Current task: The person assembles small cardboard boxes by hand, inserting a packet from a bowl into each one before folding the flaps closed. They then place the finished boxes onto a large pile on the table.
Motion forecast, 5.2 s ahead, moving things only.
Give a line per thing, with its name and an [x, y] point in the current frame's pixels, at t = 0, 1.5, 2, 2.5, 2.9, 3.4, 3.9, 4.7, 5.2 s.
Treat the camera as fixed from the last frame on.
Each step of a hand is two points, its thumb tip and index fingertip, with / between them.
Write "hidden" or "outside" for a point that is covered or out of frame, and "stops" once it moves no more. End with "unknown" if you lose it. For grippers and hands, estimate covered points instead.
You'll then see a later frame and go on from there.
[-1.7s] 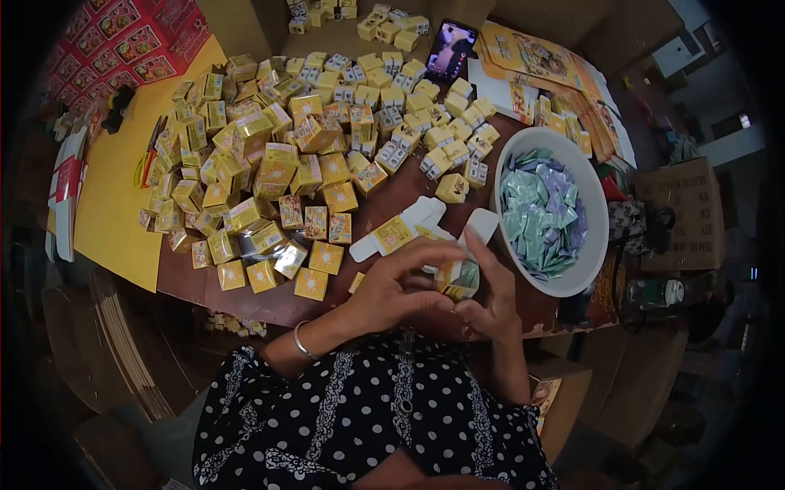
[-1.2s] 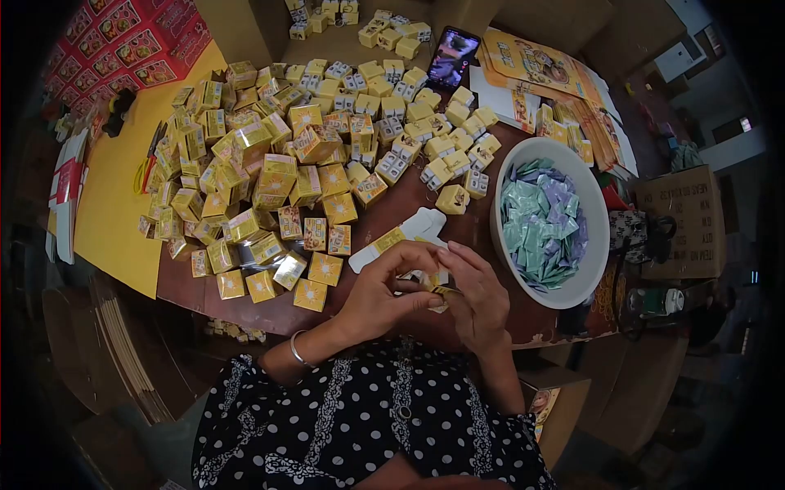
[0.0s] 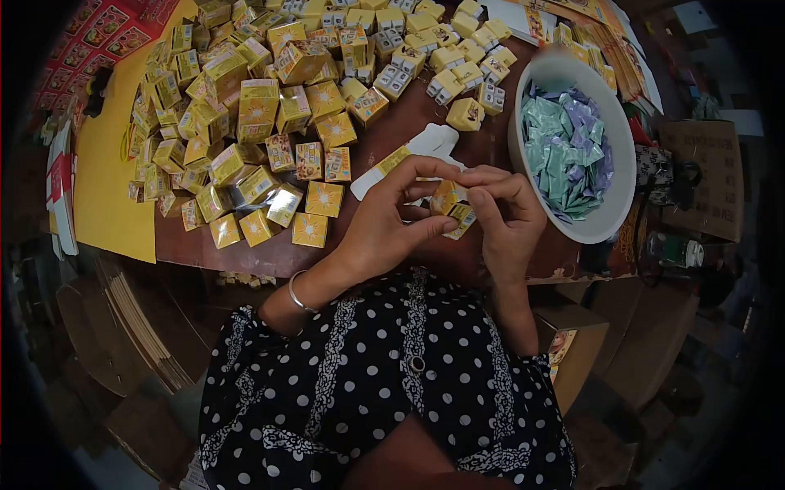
small yellow cardboard box: [450, 201] [228, 18] stops
small yellow cardboard box: [394, 160] [415, 180] [446, 188] [456, 207] [446, 230] [447, 225] [438, 221] [445, 215] [447, 213]
left hand: [454, 226]/[454, 175] [413, 193]/[411, 131] [455, 222]/[448, 141] [456, 237]/[464, 170] [446, 244]/[460, 212] [438, 238]/[436, 207] [442, 238]/[446, 196] [449, 226]/[454, 191] [451, 226]/[451, 185]
right hand: [472, 191]/[478, 195] [502, 206]/[500, 191] [456, 213]/[479, 166] [469, 208]/[487, 168] [454, 225]/[457, 188] [454, 224]/[458, 200] [451, 224]/[458, 209] [463, 208]/[468, 203] [465, 199]/[470, 193]

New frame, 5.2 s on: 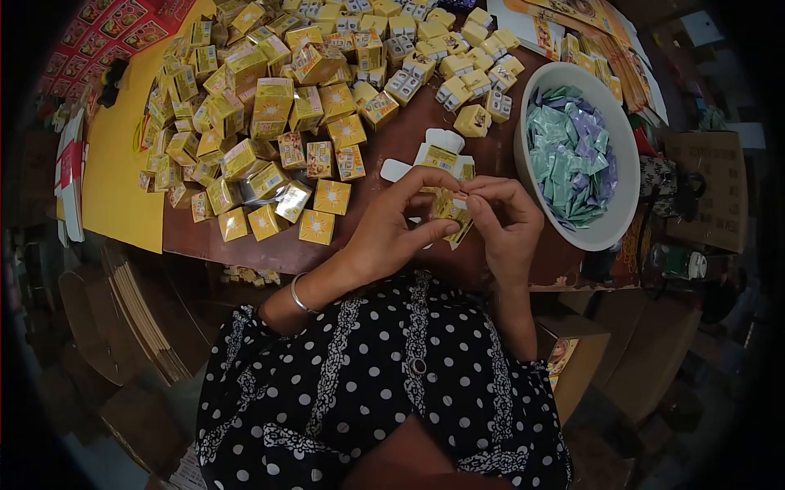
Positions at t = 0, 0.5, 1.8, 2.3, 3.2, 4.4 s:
small yellow cardboard box: [451, 212] [449, 216] [446, 216] [463, 199] [455, 191] [452, 209]
green foil packet: hidden hidden hidden [535, 179] [459, 187] hidden
left hand: [455, 225]/[456, 185] [453, 226]/[456, 186] [432, 242]/[441, 198] [458, 233]/[462, 176] [450, 219]/[452, 161] [448, 223]/[461, 194]
right hand: [469, 200]/[474, 194] [468, 205]/[472, 201] [558, 183]/[563, 157] [557, 178]/[564, 170] [490, 214]/[492, 167] [482, 216]/[456, 167]

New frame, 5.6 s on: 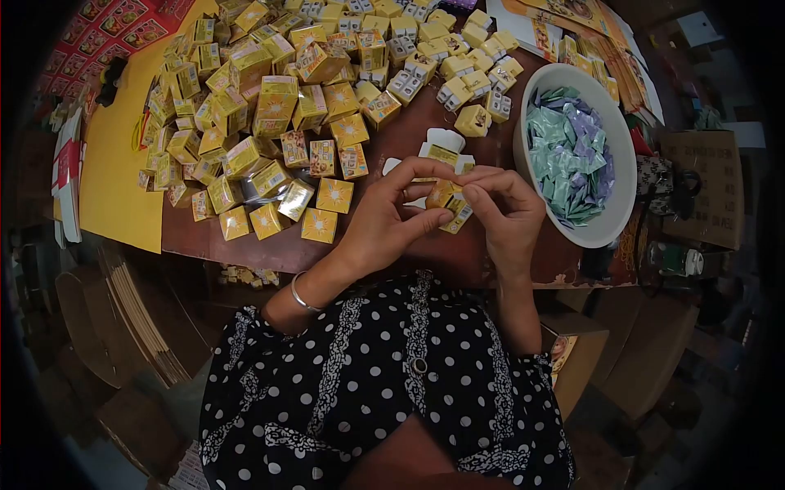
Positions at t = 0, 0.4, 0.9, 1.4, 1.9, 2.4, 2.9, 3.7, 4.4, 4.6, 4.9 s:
small yellow cardboard box: [449, 205] [449, 206] [412, 144] hidden hidden hidden hidden hidden hidden hidden hidden
small yellow cardboard box: [440, 156] [440, 156] [440, 156] [440, 156] [445, 169] [464, 187] [450, 174] [444, 191] [449, 218] [456, 216] [453, 225]
left hand: [450, 217]/[450, 175] [448, 216]/[454, 178] [406, 174]/[419, 157] [425, 162]/[416, 113] [438, 194]/[440, 128] [450, 211]/[480, 143] [476, 212]/[427, 135] [461, 228]/[450, 154] [448, 242]/[458, 200] [446, 234]/[454, 194] [445, 235]/[454, 206]
right hand: [466, 190]/[470, 185] [467, 191]/[474, 191] [473, 203]/[474, 174] [507, 192]/[504, 179] [488, 197]/[487, 184] [477, 191]/[477, 182] [455, 210]/[465, 195] [464, 218]/[475, 179] [455, 222]/[453, 173] [455, 220]/[456, 169] [458, 222]/[452, 188]

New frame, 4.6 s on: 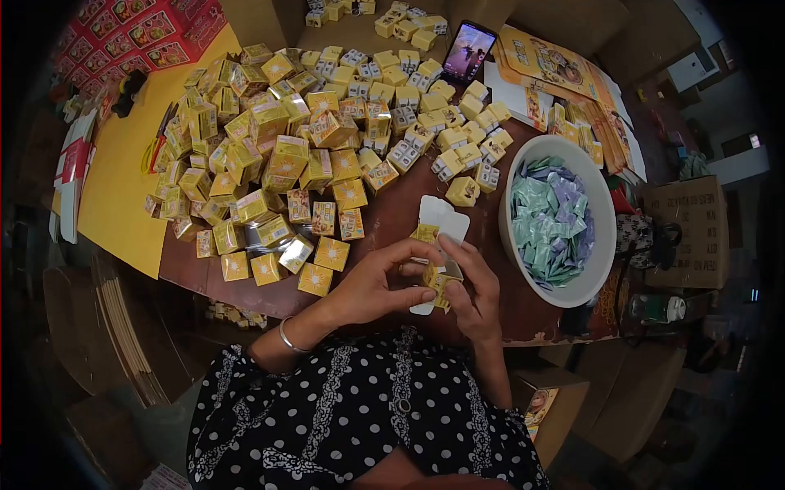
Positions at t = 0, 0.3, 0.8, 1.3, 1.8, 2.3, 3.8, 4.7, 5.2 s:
small yellow cardboard box: [440, 282] [438, 289] [437, 278] [429, 273] [433, 278] [431, 279] [431, 286] [423, 278] [424, 274]
left hand: [431, 297]/[440, 263] [430, 298]/[439, 273] [428, 285]/[424, 245] [430, 286]/[430, 239] [431, 284]/[436, 242] [429, 280]/[441, 256] [429, 286]/[437, 267] [431, 294]/[426, 226] [421, 291]/[420, 220]
right hand: [440, 284]/[443, 240] [442, 286]/[439, 257] [439, 278]/[444, 252] [440, 270]/[449, 261] [445, 265]/[456, 265] [445, 277]/[453, 267] [448, 285]/[457, 278] [430, 278]/[437, 271] [424, 279]/[427, 266]

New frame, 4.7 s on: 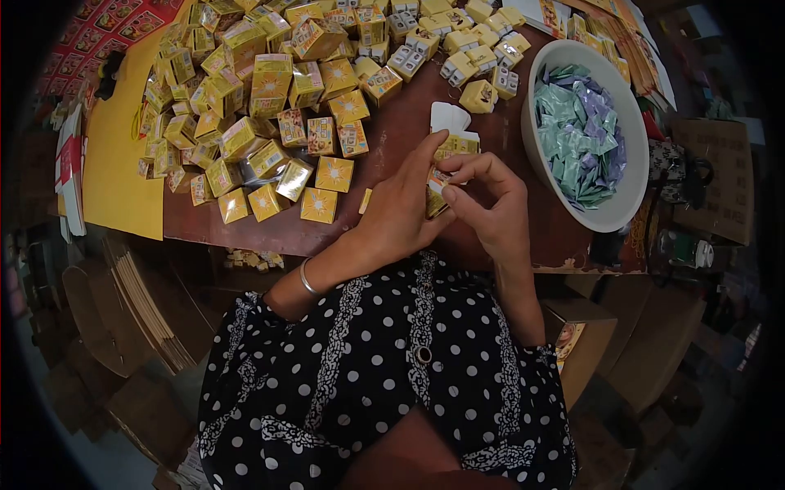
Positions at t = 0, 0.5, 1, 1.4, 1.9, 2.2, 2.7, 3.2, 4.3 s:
small yellow cardboard box: [438, 191] [439, 187] [434, 185] [444, 183] [440, 192] [441, 205] [426, 209] [423, 195] [422, 179]
left hand: [449, 211]/[437, 130] [438, 208]/[429, 123] [429, 199]/[421, 119] [448, 205]/[441, 147] [448, 203]/[442, 161] [437, 204]/[449, 170] [440, 196]/[446, 164] [429, 171]/[430, 155] [441, 195]/[426, 142]
right hand: [447, 191]/[454, 182] [439, 193]/[442, 177] [432, 197]/[432, 182] [455, 189]/[457, 169] [454, 198]/[458, 185] [456, 208]/[456, 188] [449, 210]/[455, 198] [436, 232]/[450, 178] [438, 211]/[450, 173]

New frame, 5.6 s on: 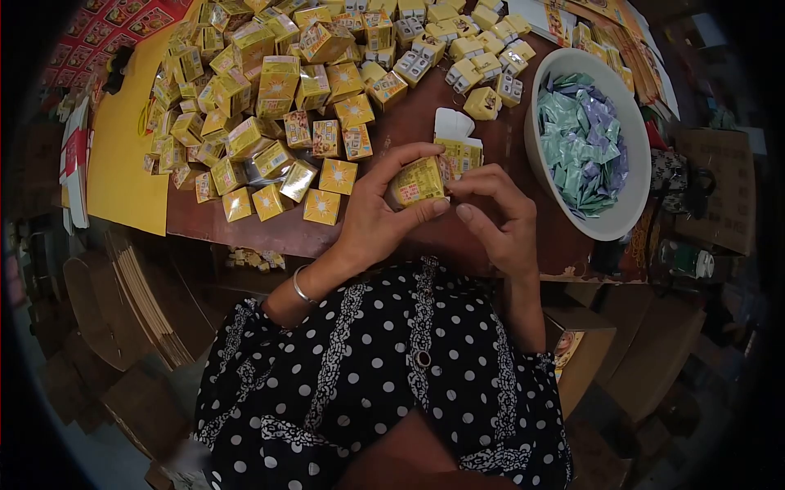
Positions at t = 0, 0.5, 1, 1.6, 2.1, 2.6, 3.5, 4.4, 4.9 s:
small yellow cardboard box: [418, 184] [422, 190] [454, 192] [423, 195] [437, 182] [448, 165] [473, 180] [474, 201] [464, 198]
green foil packet: hidden hidden hidden hidden hidden [594, 158] [479, 174] hidden hidden
left hand: [445, 208]/[436, 153] [440, 212]/[430, 159] [448, 223]/[483, 167] [426, 239]/[427, 157] [429, 199]/[436, 142] [445, 196]/[441, 135] [462, 216]/[464, 135] [461, 214]/[453, 162] [460, 212]/[462, 162]
right hand: [461, 211]/[455, 189] [440, 216]/[447, 167] [468, 189]/[470, 153] [582, 167]/[579, 152] [552, 157]/[549, 136] [588, 141]/[591, 144] [548, 172]/[551, 141] [478, 209]/[479, 170] [474, 195]/[486, 183]

